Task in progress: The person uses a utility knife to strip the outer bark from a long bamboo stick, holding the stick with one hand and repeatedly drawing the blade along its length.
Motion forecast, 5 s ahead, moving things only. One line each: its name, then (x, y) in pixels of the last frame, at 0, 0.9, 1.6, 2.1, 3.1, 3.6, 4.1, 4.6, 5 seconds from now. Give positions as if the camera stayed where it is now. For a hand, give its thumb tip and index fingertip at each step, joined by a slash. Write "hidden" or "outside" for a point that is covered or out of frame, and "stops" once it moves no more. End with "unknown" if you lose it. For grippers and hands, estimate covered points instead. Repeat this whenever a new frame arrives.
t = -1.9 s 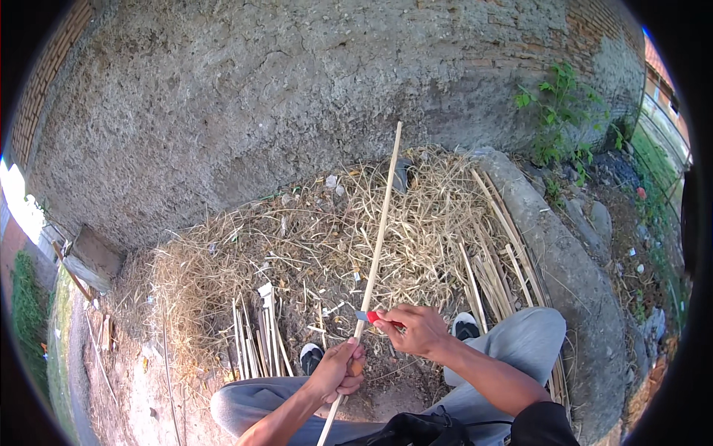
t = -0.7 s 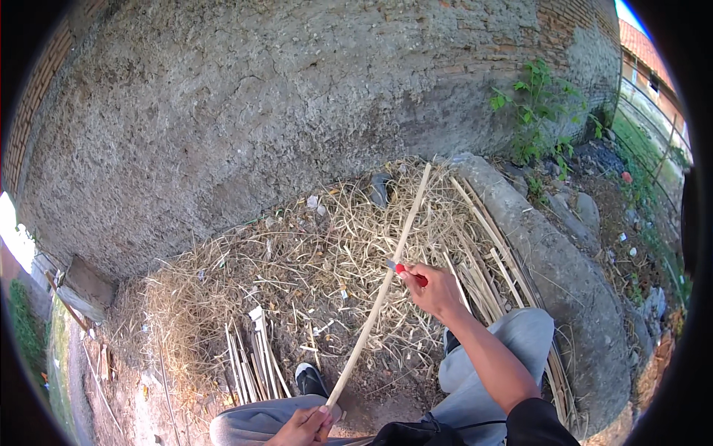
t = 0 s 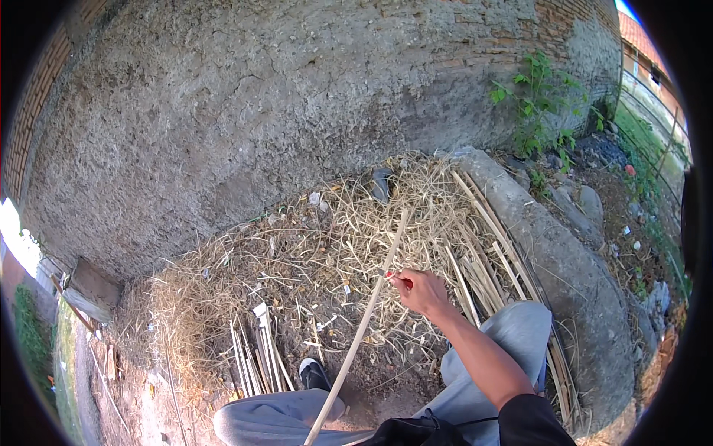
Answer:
long bamboo stick: (361, 329) (313, 334) (353, 297) (351, 291) (342, 296) (339, 297) (370, 302) (375, 312) (370, 323)
red utility knife: (399, 279) (424, 256) (382, 281) (361, 333) (353, 332) (350, 329) (392, 283) (410, 260) (412, 261)
left hand: outside outside (324, 374)/(325, 392) (332, 354)/(340, 370) (333, 359)/(340, 377) (331, 361)/(340, 378) (341, 390)/(345, 406) (320, 432)/outside outside
right hand: (395, 281)/(398, 282) (419, 255)/(421, 265) (384, 286)/(384, 291) (358, 339)/(364, 330) (351, 337)/(356, 331) (350, 336)/(354, 328) (386, 285)/(393, 285) (405, 259)/(413, 263) (407, 261)/(413, 261)

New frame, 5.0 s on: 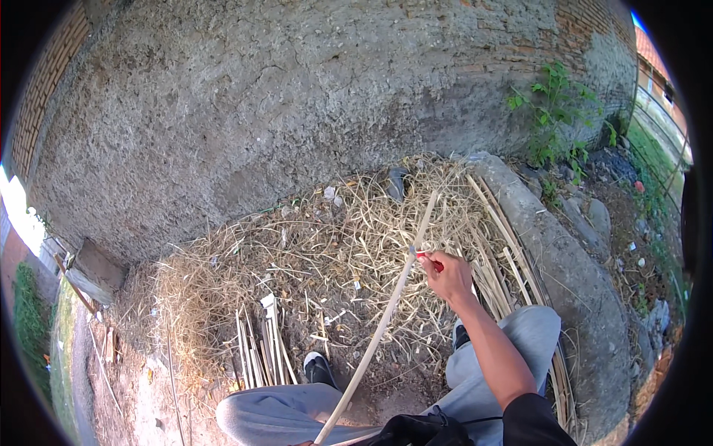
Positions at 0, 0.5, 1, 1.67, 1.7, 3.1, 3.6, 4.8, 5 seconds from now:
long bamboo stick: (384, 319) (372, 325) (336, 323) (357, 278) (358, 279) (364, 276) (376, 281) (375, 308) (356, 317)
red utility knife: (428, 260) (416, 268) (430, 297) (408, 286) (411, 282) (371, 322) (389, 296) (425, 253) (437, 276)
left hand: outside (299, 445)/outside (282, 443)/outside (326, 359)/(323, 360) (328, 359)/(323, 358) (346, 341)/(354, 357) (356, 356)/(360, 367) outside (256, 428)/(258, 425)
right hand: (424, 260)/(429, 260) (414, 269)/(420, 270) (428, 274)/(422, 287) (395, 278)/(389, 283) (395, 276)/(390, 282) (367, 326)/(373, 322) (382, 300)/(388, 297) (422, 253)/(423, 256) (432, 258)/(423, 265)

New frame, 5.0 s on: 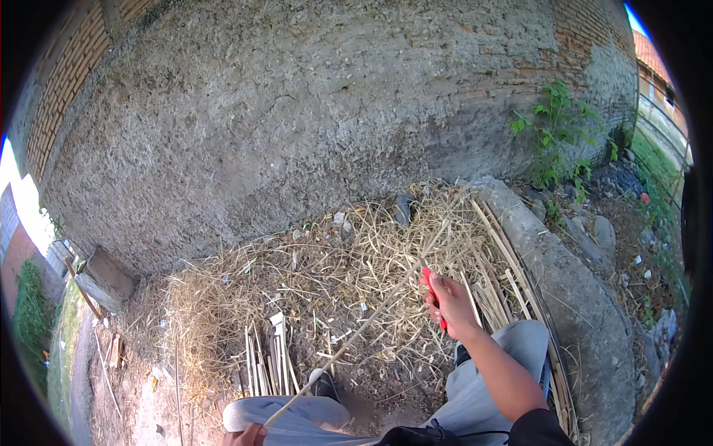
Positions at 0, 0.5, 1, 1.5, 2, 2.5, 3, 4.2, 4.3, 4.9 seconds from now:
long bamboo stick: (359, 332) (306, 318) (316, 301) (343, 297) (337, 268) (284, 259) (361, 174) (387, 316) (386, 318) (362, 314)
red utility knife: (433, 294) (414, 283) (442, 267) (446, 265) (435, 259) (430, 271) (441, 268) (424, 287) (421, 288) (382, 335)
left hand: (259, 430)/(261, 429) (206, 348)/(203, 352) (228, 328)/(213, 342) (257, 327)/(251, 344) (266, 293)/(265, 289) (180, 228)/(188, 213) (279, 273)/(282, 269) (352, 367)/(357, 375) (364, 366)/(367, 383) (355, 349)/(366, 349)
right hand: (429, 278)/(421, 284) (393, 297)/(401, 279) (420, 274)/(427, 260) (440, 261)/(443, 255) (416, 266)/(425, 264) (405, 277)/(411, 266) (422, 258)/(417, 264) (406, 283)/(394, 281) (402, 285)/(391, 283) (376, 341)/(382, 331)

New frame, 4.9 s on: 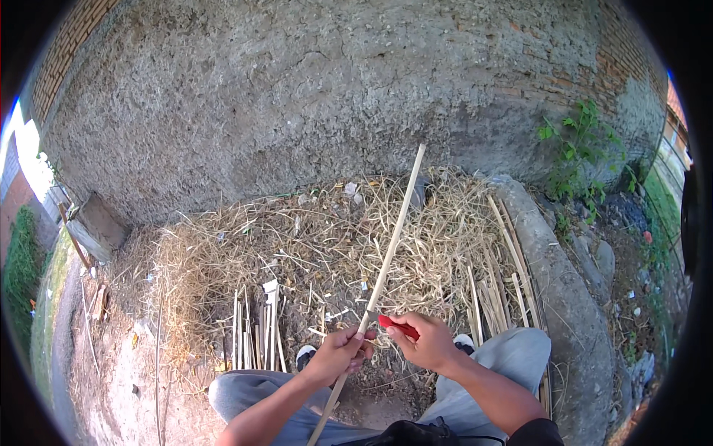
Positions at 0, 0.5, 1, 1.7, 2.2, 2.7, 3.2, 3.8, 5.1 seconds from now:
long bamboo stick: (375, 298) (369, 308) (376, 313) (379, 307) (389, 321) (396, 317) (403, 314) (376, 314) (411, 318)
red utility knife: (396, 326) (381, 328) (383, 335) (388, 319) (436, 280) (454, 251) (490, 237) (391, 330) (459, 276)
left hand: (362, 335)/(374, 337) (354, 338)/(366, 347) (362, 339)/(369, 353) (364, 337)/(367, 352) (363, 362)/(362, 376) (348, 375)/(349, 390) (354, 370)/(355, 385) (354, 348)/(361, 360) (359, 374)/(364, 388)
right hand: (389, 332)/(396, 321) (383, 335)/(385, 324) (382, 341)/(385, 332) (387, 325)/(390, 318) (433, 282)/(437, 278) (452, 253)/(455, 250) (495, 217)/(491, 226) (386, 333)/(393, 327) (455, 279)/(458, 278)

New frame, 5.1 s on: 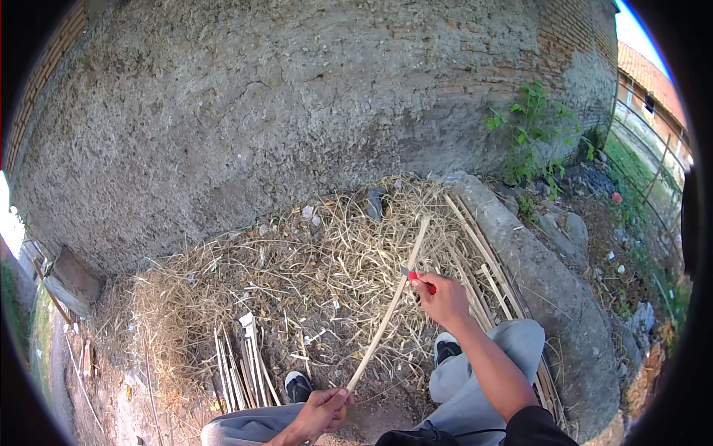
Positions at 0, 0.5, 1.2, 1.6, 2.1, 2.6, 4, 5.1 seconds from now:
long bamboo stick: (381, 329) (347, 335) (351, 347) (349, 340) (346, 363) (348, 370) (352, 331) (350, 339)
red utility knife: (420, 281) (366, 336) (378, 318) (379, 306) (390, 297) (413, 279) (362, 348) (370, 334)
left hand: (342, 390)/(351, 403) (333, 369)/(345, 378) (339, 381)/(348, 392) (324, 402)/(333, 413) outside outside (337, 373)/(345, 376) (344, 377)/(352, 383)
right hand: (416, 284)/(420, 283) (364, 339)/(371, 337) (374, 321)/(377, 318) (378, 306)/(382, 305) (387, 300)/(391, 299) (411, 278)/(413, 279) (361, 353)/(361, 345) (363, 342)/(371, 339)

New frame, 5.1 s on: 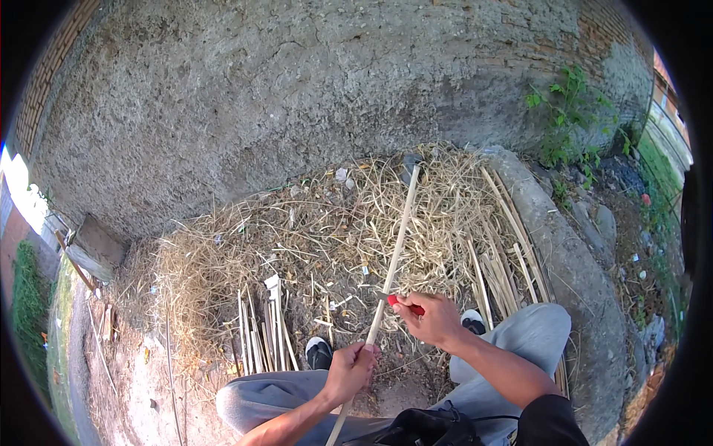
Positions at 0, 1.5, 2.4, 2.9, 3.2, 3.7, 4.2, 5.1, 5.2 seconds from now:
long bamboo stick: (381, 308) (373, 293) (386, 302) (394, 299) (369, 291) (376, 297) (375, 307) (371, 316) (373, 313)
red utility knife: (402, 303) (402, 294) (409, 285) (443, 250) (402, 300) (383, 320) (390, 318) stops
left hand: (371, 348)/(378, 355) (365, 331)/(372, 337) (373, 349)/(378, 357) (357, 371)/(365, 377) (350, 347)/(360, 354) (361, 334)/(370, 345) (369, 331)/(376, 342) (364, 334)/(369, 345) (367, 334)/(370, 344)
right hand: (395, 311)/(403, 309) (397, 298)/(405, 296) (403, 287)/(414, 288) (436, 250)/(442, 259) (394, 301)/(406, 303) (384, 327)/(398, 321) (406, 321)/(404, 310) (399, 314)/(400, 307) (402, 316)/(400, 304)

